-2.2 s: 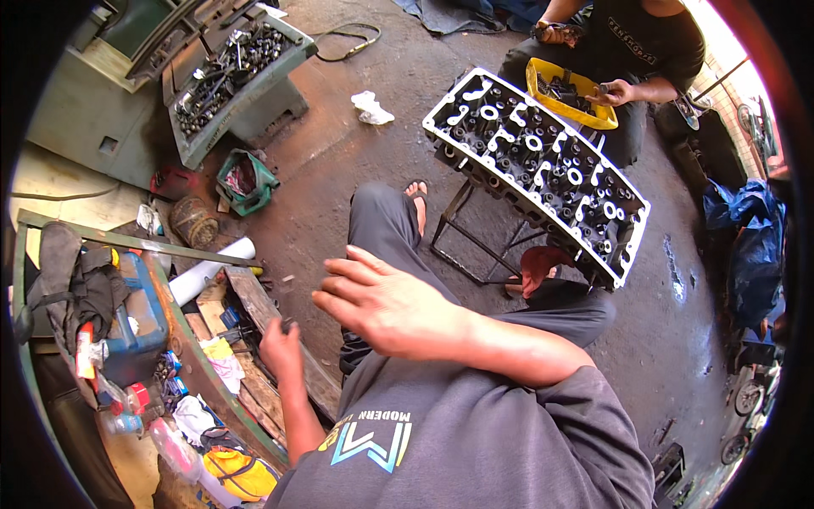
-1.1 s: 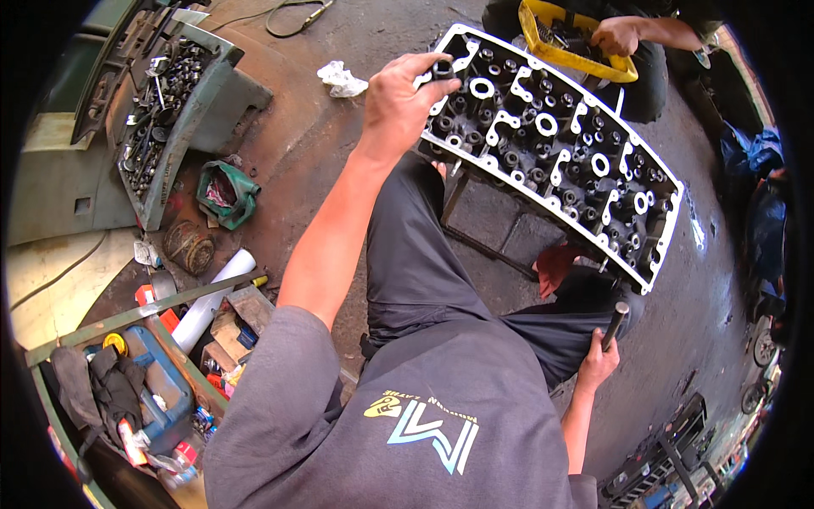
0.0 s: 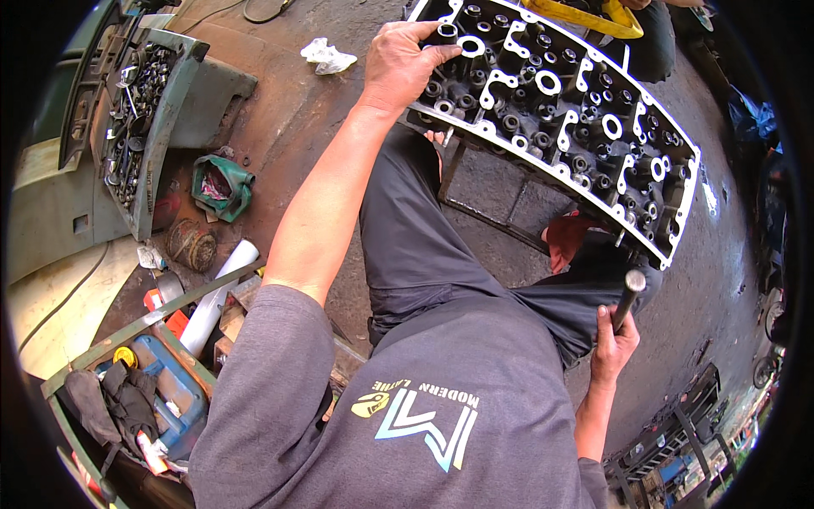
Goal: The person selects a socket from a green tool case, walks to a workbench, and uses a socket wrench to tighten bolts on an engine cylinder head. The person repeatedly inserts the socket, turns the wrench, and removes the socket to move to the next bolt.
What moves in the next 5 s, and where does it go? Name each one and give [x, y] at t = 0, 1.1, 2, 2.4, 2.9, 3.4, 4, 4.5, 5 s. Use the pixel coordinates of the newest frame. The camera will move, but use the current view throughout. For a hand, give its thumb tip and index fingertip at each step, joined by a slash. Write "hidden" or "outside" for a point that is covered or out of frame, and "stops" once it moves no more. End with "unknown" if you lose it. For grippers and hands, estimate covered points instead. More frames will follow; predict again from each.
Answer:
black deep socket: [445, 34] [451, 33] [479, 14] [483, 18] [481, 18] [475, 9] [481, 19] [474, 21] [495, 18]
long steel punch rod: [625, 305] [469, 33] [575, 97] [559, 85] outside [532, 9] outside [475, 8] [561, 18]
left hand: [457, 55]/[444, 30] [463, 51]/[452, 34] [483, 25]/[475, 2] [483, 31]/[476, 8] [481, 32]/[473, 12] [475, 23]/[469, 3] [481, 35]/[473, 11] [477, 37]/[469, 18] [495, 35]/[492, 15]
right hand: [605, 308]/[603, 313] [479, 57]/[469, 23] [580, 156]/[595, 115] [564, 144]/[578, 102] [520, 59]/[512, 20] [554, 58]/[555, 17] [509, 11]/outside [497, 38]/[487, 6] [571, 63]/[572, 25]

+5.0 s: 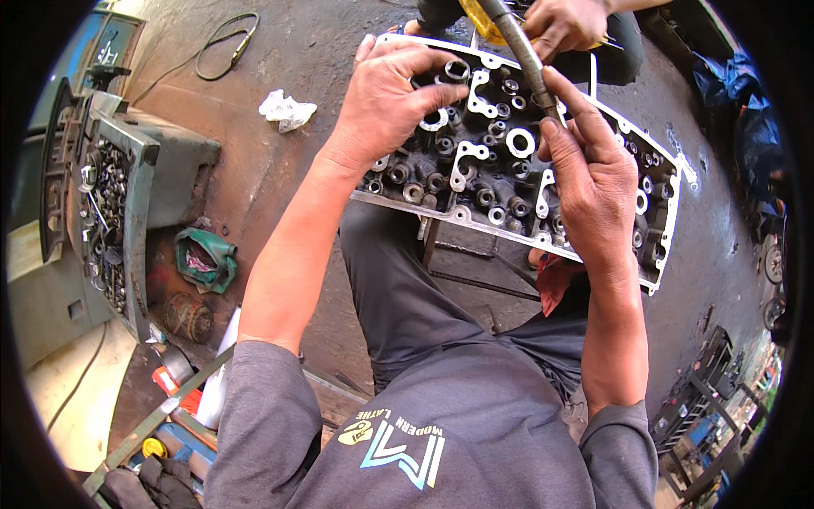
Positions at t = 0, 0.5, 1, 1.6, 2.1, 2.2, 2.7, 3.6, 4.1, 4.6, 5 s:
black deep socket: [454, 74] [443, 79] [454, 86] [445, 80] [449, 115] [447, 116] [450, 119] [453, 117] [445, 120] [516, 91] [514, 97]
long steel punch rod: [532, 74] [534, 91] [526, 82] [490, 86] [511, 105] [509, 104] [489, 108] [463, 106] [464, 120] [611, 128] [589, 124]
left hand: [456, 95]/[450, 69] [451, 100]/[439, 73] [456, 106]/[451, 77] [456, 101]/[447, 71] [449, 140]/[441, 104] [448, 141]/[441, 106] [452, 142]/[443, 109] [457, 141]/[444, 108] [455, 141]/[439, 112] [521, 113]/[511, 82] [514, 119]/[508, 87]
right hand: [546, 131]/[545, 80] [548, 151]/[547, 100] [522, 108]/[517, 51] [513, 127]/[504, 84] [536, 171]/[533, 122] [534, 174]/[531, 125] [522, 174]/[513, 125] [492, 163]/[476, 119] [502, 168]/[489, 122] [618, 196]/[626, 152] [604, 193]/[612, 148]

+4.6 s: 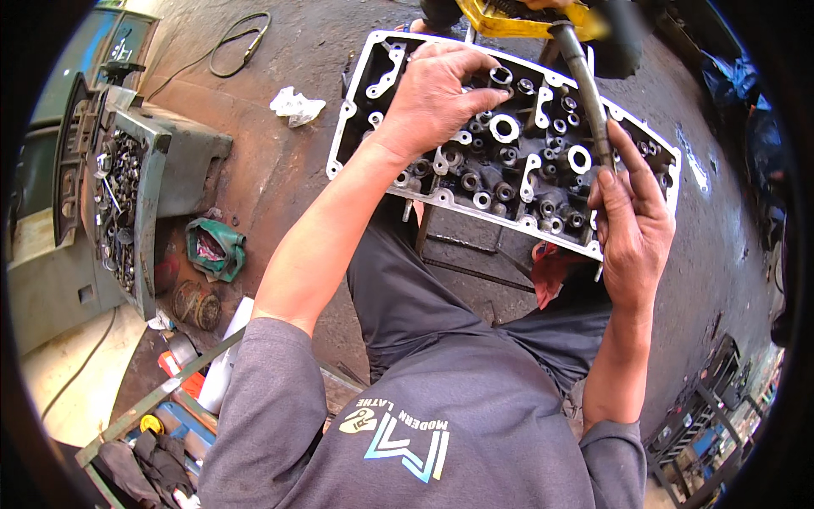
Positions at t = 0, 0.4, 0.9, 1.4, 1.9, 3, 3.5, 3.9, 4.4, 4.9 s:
black deep socket: [499, 79] [499, 85] [498, 88] [503, 83] [514, 95] [509, 87] [516, 96] [510, 95] [499, 77] [507, 87]
long steel punch rod: [591, 108] [570, 106] [517, 91] [558, 82] [551, 84] [541, 80] [534, 91] [526, 94] [558, 90] [540, 89]
left hand: [505, 99]/[495, 71] [500, 107]/[494, 76] [509, 111]/[500, 80] [507, 102]/[497, 74] [513, 112]/[507, 84] [511, 105]/[500, 76] [515, 113]/[511, 87] [516, 111]/[511, 84] [504, 98]/[490, 69] [507, 107]/[500, 76]
right hand: [602, 176]/[609, 132] [588, 175]/[595, 129] [551, 147]/[546, 103] [578, 144]/[583, 100] [570, 148]/[577, 100] [563, 147]/[567, 102] [549, 156]/[552, 112] [552, 143]/[554, 102] [575, 156]/[584, 114] [555, 158]/[566, 112]

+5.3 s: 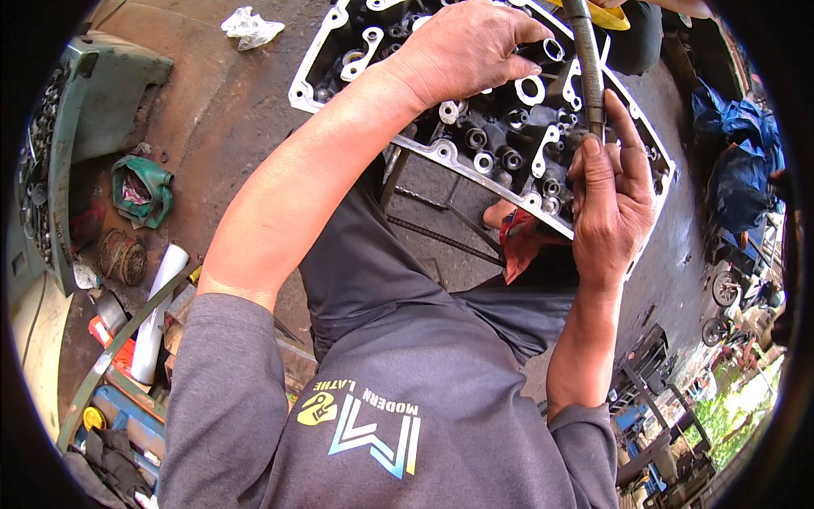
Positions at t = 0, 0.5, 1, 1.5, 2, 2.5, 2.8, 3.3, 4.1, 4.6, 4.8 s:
black deep socket: [547, 52] [541, 44] [538, 34] [485, 139] [472, 102] [459, 69] [451, 50] [294, 206] [240, 255] [224, 249] [221, 253]
long steel punch rod: [591, 76] [576, 67] [610, 63] [648, 111] [579, 7] [526, 7] outside [370, 260] [278, 275] [272, 267] [276, 274]
left hand: [534, 70]/[541, 45] [537, 62]/[548, 40] [539, 55]/[538, 20] [479, 150]/[491, 104] [482, 137]/[495, 79] [484, 127]/[484, 93] [477, 73]/[460, 53] [318, 204]/[333, 200] [221, 226]/[239, 224] [202, 227]/[222, 226] [203, 225]/[224, 224]
right hand: [588, 142]/[608, 97] [584, 130]/[598, 88] [613, 141]/[631, 101] [757, 112]/[722, 70] unknown

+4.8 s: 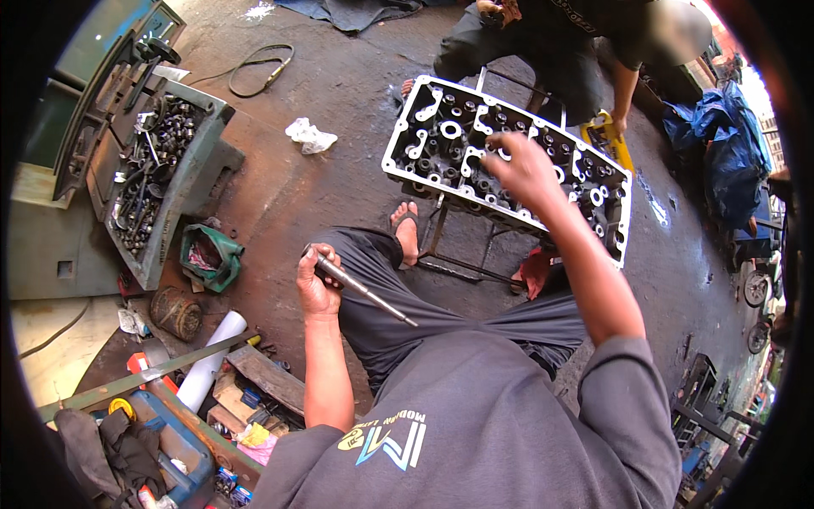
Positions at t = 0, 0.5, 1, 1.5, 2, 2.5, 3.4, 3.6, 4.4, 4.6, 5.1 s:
black deep socket: [319, 270] [451, 187] [479, 130] [522, 127] [516, 125] [515, 128] [518, 134] [518, 135] hidden hidden hidden
long steel punch rod: [360, 289] [601, 233] [607, 226] [615, 229] [615, 230] [613, 229] [614, 229] [612, 225] [531, 144] [527, 145] [554, 135]
left hand: [310, 246]/[324, 250] [434, 164]/[456, 159] [461, 100]/[478, 112] [520, 137]/[524, 119] [514, 135]/[517, 121] [512, 138]/[516, 123] [514, 142]/[521, 124] [513, 145]/[522, 125] [513, 143]/[523, 131] [513, 142]/[524, 132] [512, 131]/[521, 123]
right hand: [484, 158]/[492, 142] [583, 235]/[580, 235] [596, 225]/[594, 223] [605, 226]/[603, 225] [606, 225]/[605, 222] [604, 225]/[604, 222] [605, 226]/[604, 222] [603, 221]/[602, 217] [532, 163]/[539, 135] [530, 145]/[541, 116] [549, 158]/[557, 131]

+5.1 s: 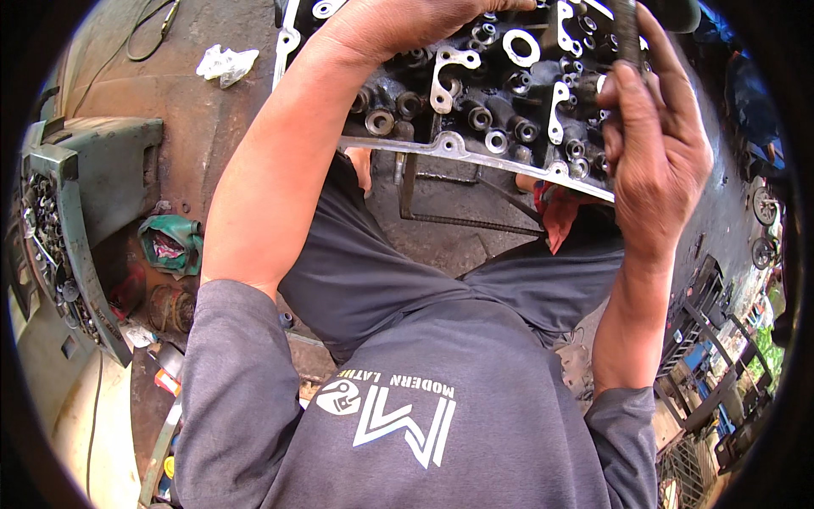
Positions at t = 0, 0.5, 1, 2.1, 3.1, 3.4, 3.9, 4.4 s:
black deep socket: hidden outside [539, 17] outside outside outside outside hidden
long steel punch rod: [628, 38] [604, 28] [593, 34] [603, 14] [543, 4] [571, 3] [553, 14] [646, 103]
left hand: [529, 9]/outside [526, 25]/[538, 9] [526, 30]/[542, 16] [521, 17]/outside [518, 21]/[521, 0] [517, 26]/[524, 9] [529, 29]/[536, 9] [526, 53]/[534, 12]
right hand: [620, 84]/[631, 30] [605, 78]/[621, 25] [587, 79]/[609, 26] [607, 73]/[624, 19] [564, 47]/outside [570, 44]/outside [576, 54]/[567, 5] [628, 141]/[649, 108]

